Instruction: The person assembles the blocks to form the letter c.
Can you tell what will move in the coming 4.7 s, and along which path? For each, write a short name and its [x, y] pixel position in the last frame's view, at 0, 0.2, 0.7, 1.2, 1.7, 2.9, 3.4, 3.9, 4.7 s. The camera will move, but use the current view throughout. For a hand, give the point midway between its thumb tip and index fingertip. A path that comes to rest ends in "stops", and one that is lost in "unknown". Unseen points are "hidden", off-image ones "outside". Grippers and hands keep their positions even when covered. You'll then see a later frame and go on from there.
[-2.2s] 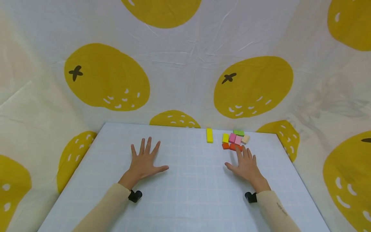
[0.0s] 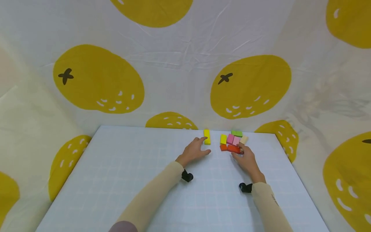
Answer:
long yellow block: [207, 137] [207, 136] [207, 137] [205, 140] [206, 141] [201, 145] [195, 148] [188, 152] [177, 152]
left hand: [208, 146] [211, 148] [210, 148] [208, 153] [207, 144] [202, 146] [196, 149] [188, 153] [177, 153]

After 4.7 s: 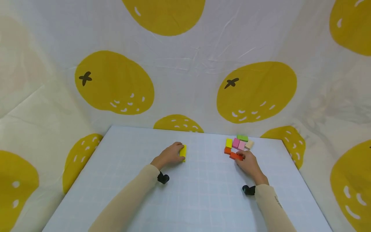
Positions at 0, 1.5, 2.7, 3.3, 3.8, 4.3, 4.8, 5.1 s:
long yellow block: [183, 153] [172, 158] hidden [168, 162] stops
long red-orange block: [237, 157] [217, 162] [200, 164] [190, 170] [185, 176] [180, 179] [177, 180] [175, 180]
left hand: [183, 154] [172, 160] unknown
right hand: [236, 158] [217, 164] [198, 166] [190, 173] [183, 180] [180, 183] [176, 184] [174, 183]

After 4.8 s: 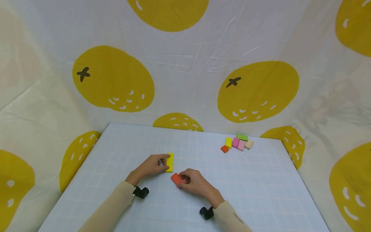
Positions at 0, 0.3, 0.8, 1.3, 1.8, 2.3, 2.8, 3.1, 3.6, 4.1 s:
long yellow block: [170, 162] [169, 163] [170, 163] [170, 163] [170, 163] [170, 163] [171, 163] [173, 162] [177, 162] [178, 161]
left hand: [168, 164] [168, 164] [168, 164] [169, 164] [169, 164] [169, 165] [170, 165] [172, 165] [176, 164] [177, 163]

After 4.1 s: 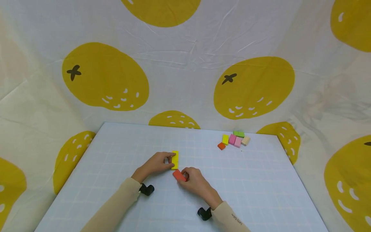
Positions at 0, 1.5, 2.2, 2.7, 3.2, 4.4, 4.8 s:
right hand: [178, 180] [178, 180] [184, 173] [205, 154] [221, 140] stops

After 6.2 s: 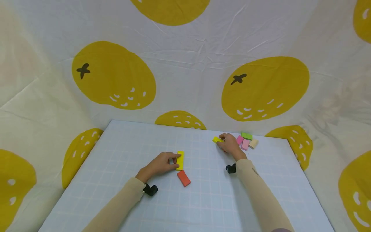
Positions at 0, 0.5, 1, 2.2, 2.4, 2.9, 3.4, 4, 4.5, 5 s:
short yellow block: [218, 140] [216, 140] [211, 141] [196, 143] [193, 143] [189, 144] [187, 144] [187, 144] [184, 145] [184, 146]
right hand: [218, 141] [217, 141] [210, 142] [194, 143] [192, 143] [187, 144] [187, 143] [186, 144] stops

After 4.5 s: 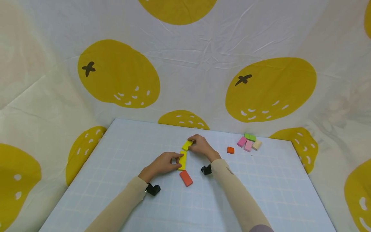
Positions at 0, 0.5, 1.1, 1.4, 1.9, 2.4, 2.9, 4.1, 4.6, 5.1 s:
dark pink block: [242, 142] [242, 142] [242, 142] [242, 142] [242, 142] [242, 142] [242, 142] [240, 140] [233, 141] [235, 141]
right hand: [187, 145] [187, 146] [187, 146] [187, 146] [188, 145] [189, 145] [202, 140] [234, 140] [227, 140] [239, 140]

